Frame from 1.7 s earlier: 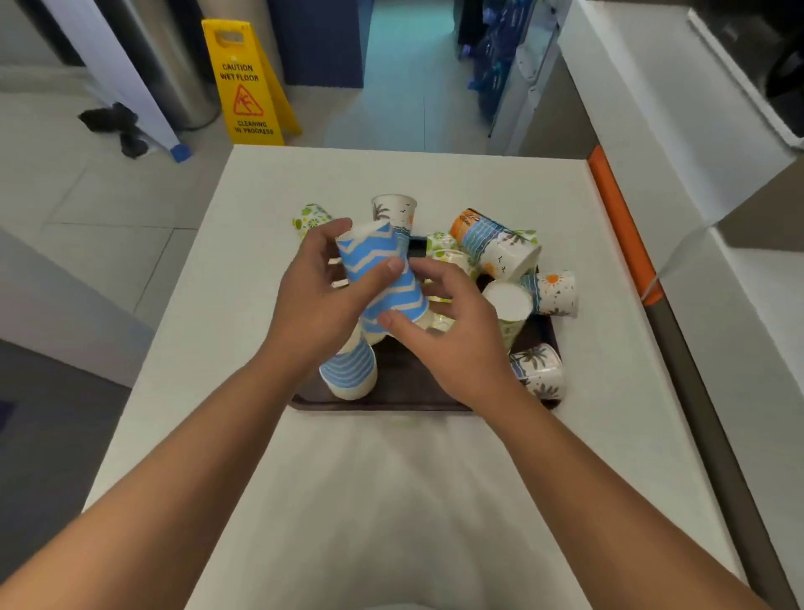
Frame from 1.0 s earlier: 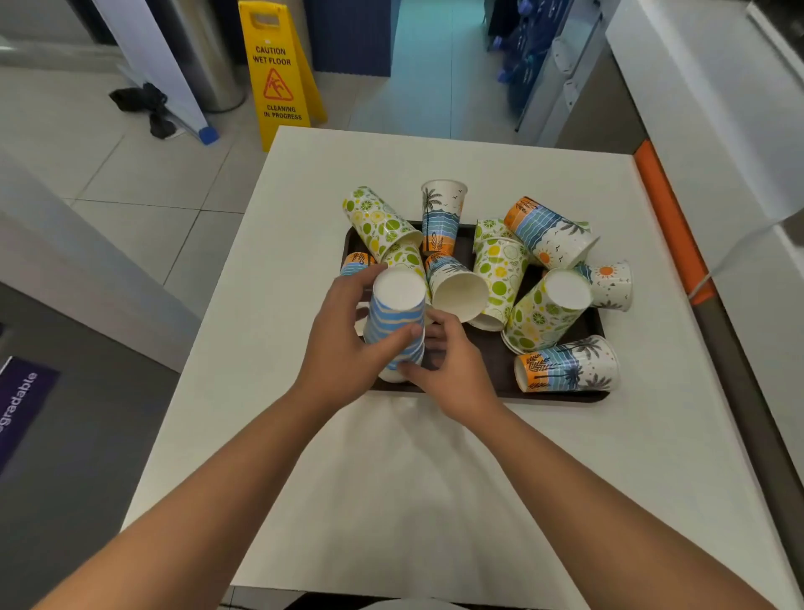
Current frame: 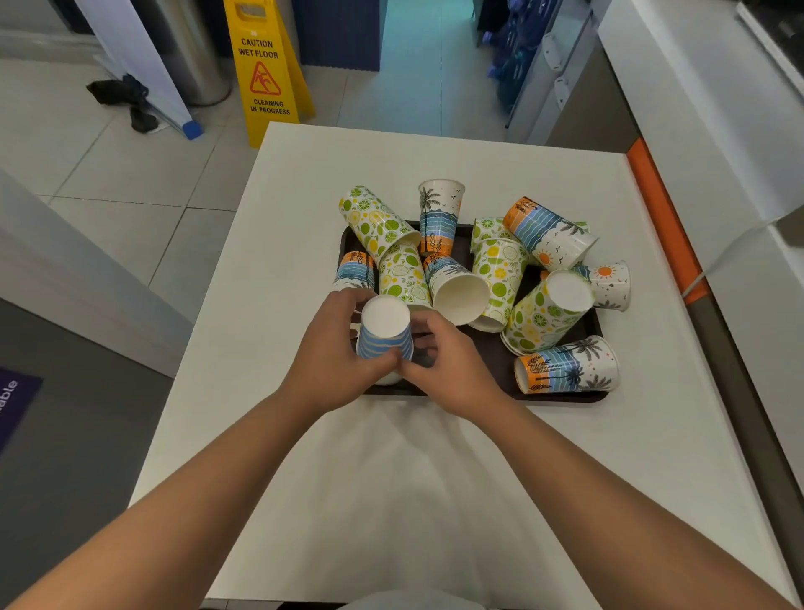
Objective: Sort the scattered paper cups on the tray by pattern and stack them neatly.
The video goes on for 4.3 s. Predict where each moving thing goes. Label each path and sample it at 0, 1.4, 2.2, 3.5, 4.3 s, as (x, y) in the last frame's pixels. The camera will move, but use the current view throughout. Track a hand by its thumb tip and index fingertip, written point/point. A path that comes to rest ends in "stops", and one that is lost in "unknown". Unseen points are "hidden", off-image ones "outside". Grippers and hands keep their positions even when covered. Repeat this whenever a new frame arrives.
beach print paper cup: (354, 274) (345, 271) (494, 263) (485, 351) (480, 344)
beach print paper cup: (455, 287) (470, 300) (453, 358) hidden hidden
beach print paper cup: (567, 369) (567, 369) (567, 369) (544, 362) (519, 279)
left hand: (399, 353)/(382, 298) (369, 254)/(337, 274) (511, 297)/(474, 242) (500, 326)/(453, 258) (467, 219)/(423, 187)
right hand: (386, 356)/(401, 317) (449, 271)/(477, 253) (454, 369)/(476, 329) (535, 379)/(529, 331) (493, 301)/(528, 246)

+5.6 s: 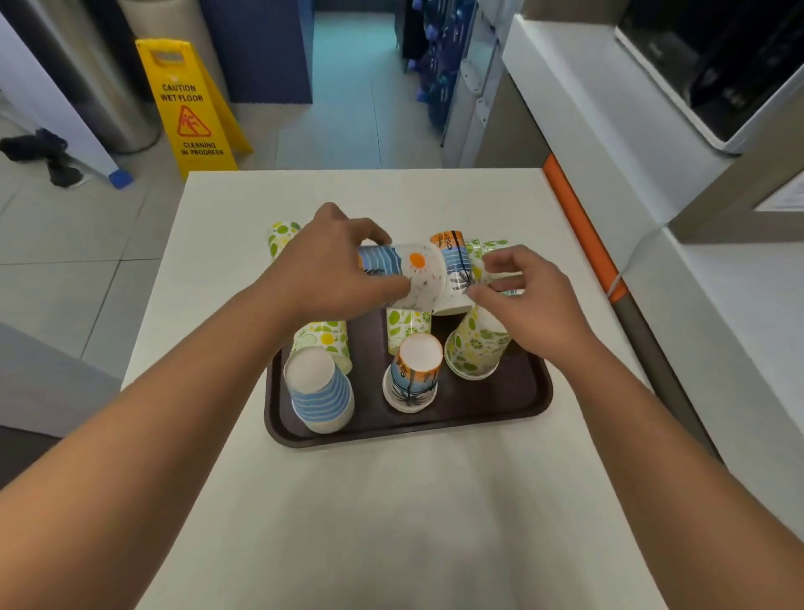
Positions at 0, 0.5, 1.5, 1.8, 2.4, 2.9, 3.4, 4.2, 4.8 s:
beach print paper cup: (404, 274) (420, 343) (433, 384) (433, 384) (433, 384) (433, 384) hidden hidden hidden
beach print paper cup: (454, 268) (452, 270) (457, 260) (456, 264) (443, 265) (426, 353) (414, 408) hidden hidden
beach print paper cup: (531, 314) (531, 314) (531, 314) (531, 314) (526, 291) (514, 235) (425, 336) (414, 378) (414, 378)
citrus print paper cup: (323, 340) (323, 340) (323, 340) (323, 340) (323, 340) (323, 340) (323, 340) (323, 340) (333, 323)
citrus print paper cup: (407, 327) (407, 327) (407, 327) (407, 327) (407, 327) (407, 327) (407, 327) (407, 327) (401, 310)
left hand: (404, 281)/(391, 238) (431, 360)/(420, 297) (487, 237)/(443, 221) (484, 247)/(443, 222) (469, 262)/(434, 220) (462, 363)/(425, 313) (414, 420)/(401, 359) (330, 274)/(294, 289) (354, 314)/(309, 328)
right hand: (470, 285)/(483, 258) (439, 268)/(467, 254) (450, 288)/(471, 229) (519, 281)/(521, 266) (512, 301)/(528, 257) (489, 253)/(543, 198) (407, 367)/(445, 296) (413, 282)/(435, 250) (423, 321)/(374, 311)

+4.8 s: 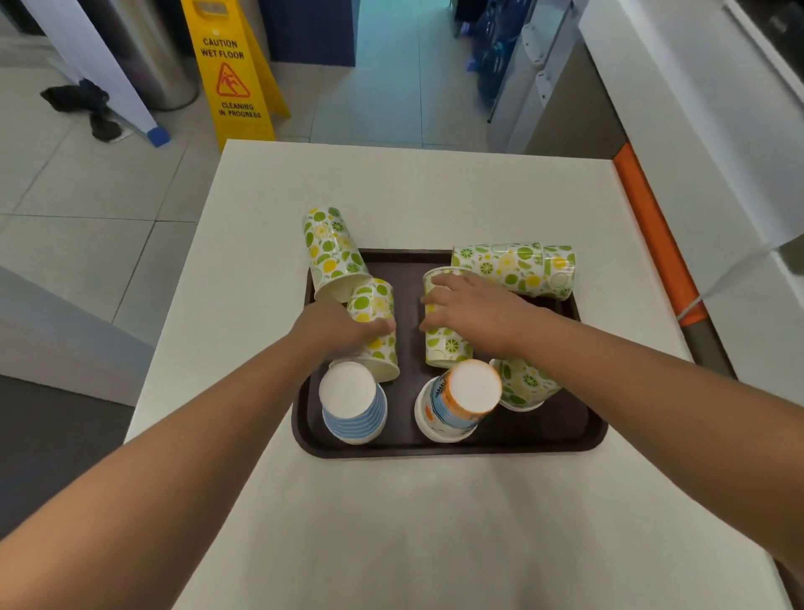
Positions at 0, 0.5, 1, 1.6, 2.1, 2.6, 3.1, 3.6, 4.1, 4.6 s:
citrus print paper cup: (334, 253) (334, 253) (334, 253) (334, 253) (334, 253) (361, 266) (335, 256) (407, 281) (470, 226) (528, 192)
citrus print paper cup: (372, 327) (394, 304) (490, 238) (605, 319) (555, 382) (546, 386) stops
citrus print paper cup: (446, 318) (468, 301) (600, 307) (533, 393) hidden hidden hidden hidden hidden hidden
nested pair of citrus print cups: (514, 270) (514, 270) (514, 270) (514, 270) (514, 270) (532, 295) (518, 293) (535, 300) (643, 209) (627, 337)
left hand: (395, 319)/(343, 327) (418, 295)/(372, 317) (520, 248)/(461, 218) (623, 367)/(585, 280) (570, 422)/(545, 329) (402, 241)/(351, 220) (364, 233)/(308, 258) (431, 285)/(405, 289) (506, 251)/(452, 241) (565, 248)/(496, 199)
right hand: (470, 334)/(417, 316) (483, 328)/(451, 268) (602, 326)/(642, 270) (546, 418)/(563, 357) (620, 378)/(610, 332) (515, 288)/(509, 242) (504, 316)/(506, 260) (511, 315)/(533, 287) (607, 213)/(640, 191) (571, 359)/(638, 318)

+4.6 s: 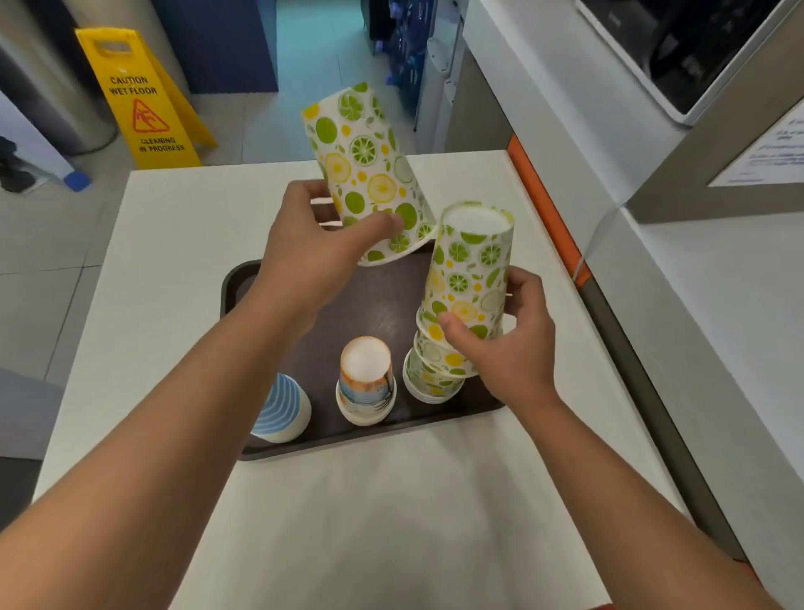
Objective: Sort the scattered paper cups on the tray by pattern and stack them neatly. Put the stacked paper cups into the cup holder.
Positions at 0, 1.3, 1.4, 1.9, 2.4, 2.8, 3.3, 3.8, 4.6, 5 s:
beach print paper cup: (366, 377) (366, 377) (366, 377) (377, 360) (376, 347) (375, 337) (383, 300) (609, 242) outside outside
citrus print paper cup: (368, 176) (454, 342) (451, 343) (448, 337) (447, 334) (444, 325) (482, 294) (779, 285) outside outside
stack of citrus print cups: (430, 392) (430, 392) (435, 389) (427, 381) (427, 377) (426, 372) (450, 350) (651, 350) outside outside
left hand: (399, 218)/(345, 186) (421, 342)/(393, 285) (405, 361)/(367, 311) (406, 386)/(363, 337) (415, 383)/(368, 338) (407, 369)/(366, 333) (419, 332)/(385, 301) (634, 305)/(592, 247) outside outside
right hand: (441, 319)/(492, 275) (437, 352)/(486, 280) (431, 360)/(471, 293) (420, 376)/(457, 317) (415, 382)/(443, 321) (414, 369)/(443, 317) (439, 337)/(475, 296) (656, 319)/(719, 291) outside outside

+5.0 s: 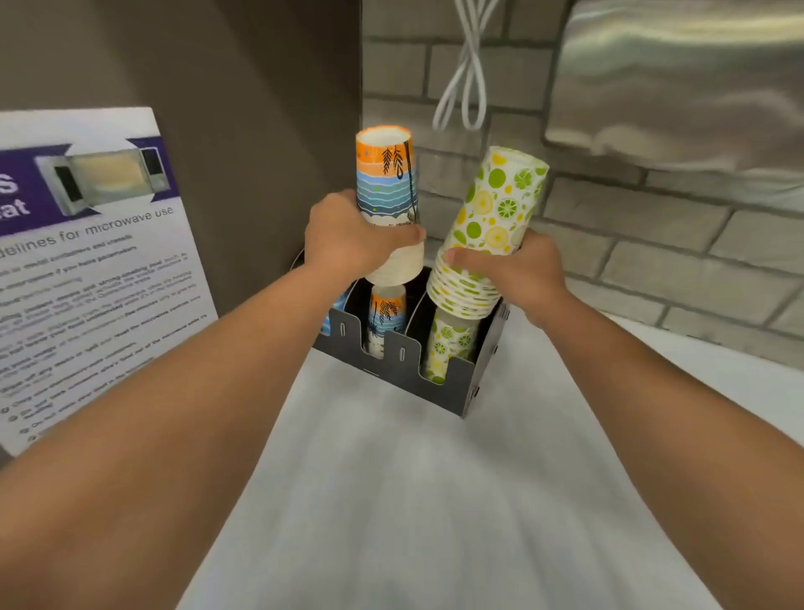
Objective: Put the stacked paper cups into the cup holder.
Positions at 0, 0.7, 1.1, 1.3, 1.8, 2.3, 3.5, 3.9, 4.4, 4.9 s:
beach print paper cup: (387, 192) (396, 261) (397, 275) (394, 277) (391, 291) (386, 299) stops
citrus print paper cup: (498, 214) (459, 273) (454, 284) (454, 289) (451, 308) stops
stack of citrus print cups: (462, 292) (444, 340) (438, 358) (437, 363) (434, 364) (389, 415) hidden hidden hidden hidden
left hand: (424, 228)/(391, 209) (421, 289)/(383, 262) (416, 290)/(382, 274) (418, 289)/(394, 281) (410, 296)/(373, 275) (178, 410)/(126, 367) unknown
right hand: (446, 254)/(476, 238) (420, 312)/(479, 280) (416, 320)/(478, 289) (422, 310)/(476, 288) (425, 306)/(482, 270) (165, 406)/(234, 307) unknown

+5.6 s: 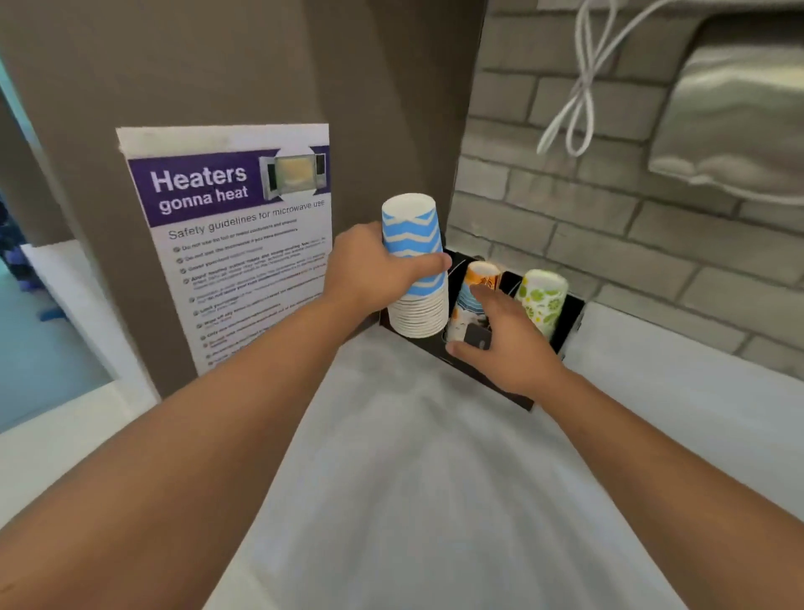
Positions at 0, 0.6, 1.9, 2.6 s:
blue zigzag paper cup: (412, 243) (434, 203) (423, 271) (422, 273)
stack of blue zigzag cups: (418, 311) (429, 253) (412, 308) (413, 307)
left hand: (450, 256)/(417, 246) (459, 212)/(435, 213) (439, 285)/(417, 267) (421, 280)/(394, 251)
right hand: (448, 346)/(471, 286) (452, 355)/(463, 307) (453, 355)/(463, 309) (451, 363)/(464, 309)

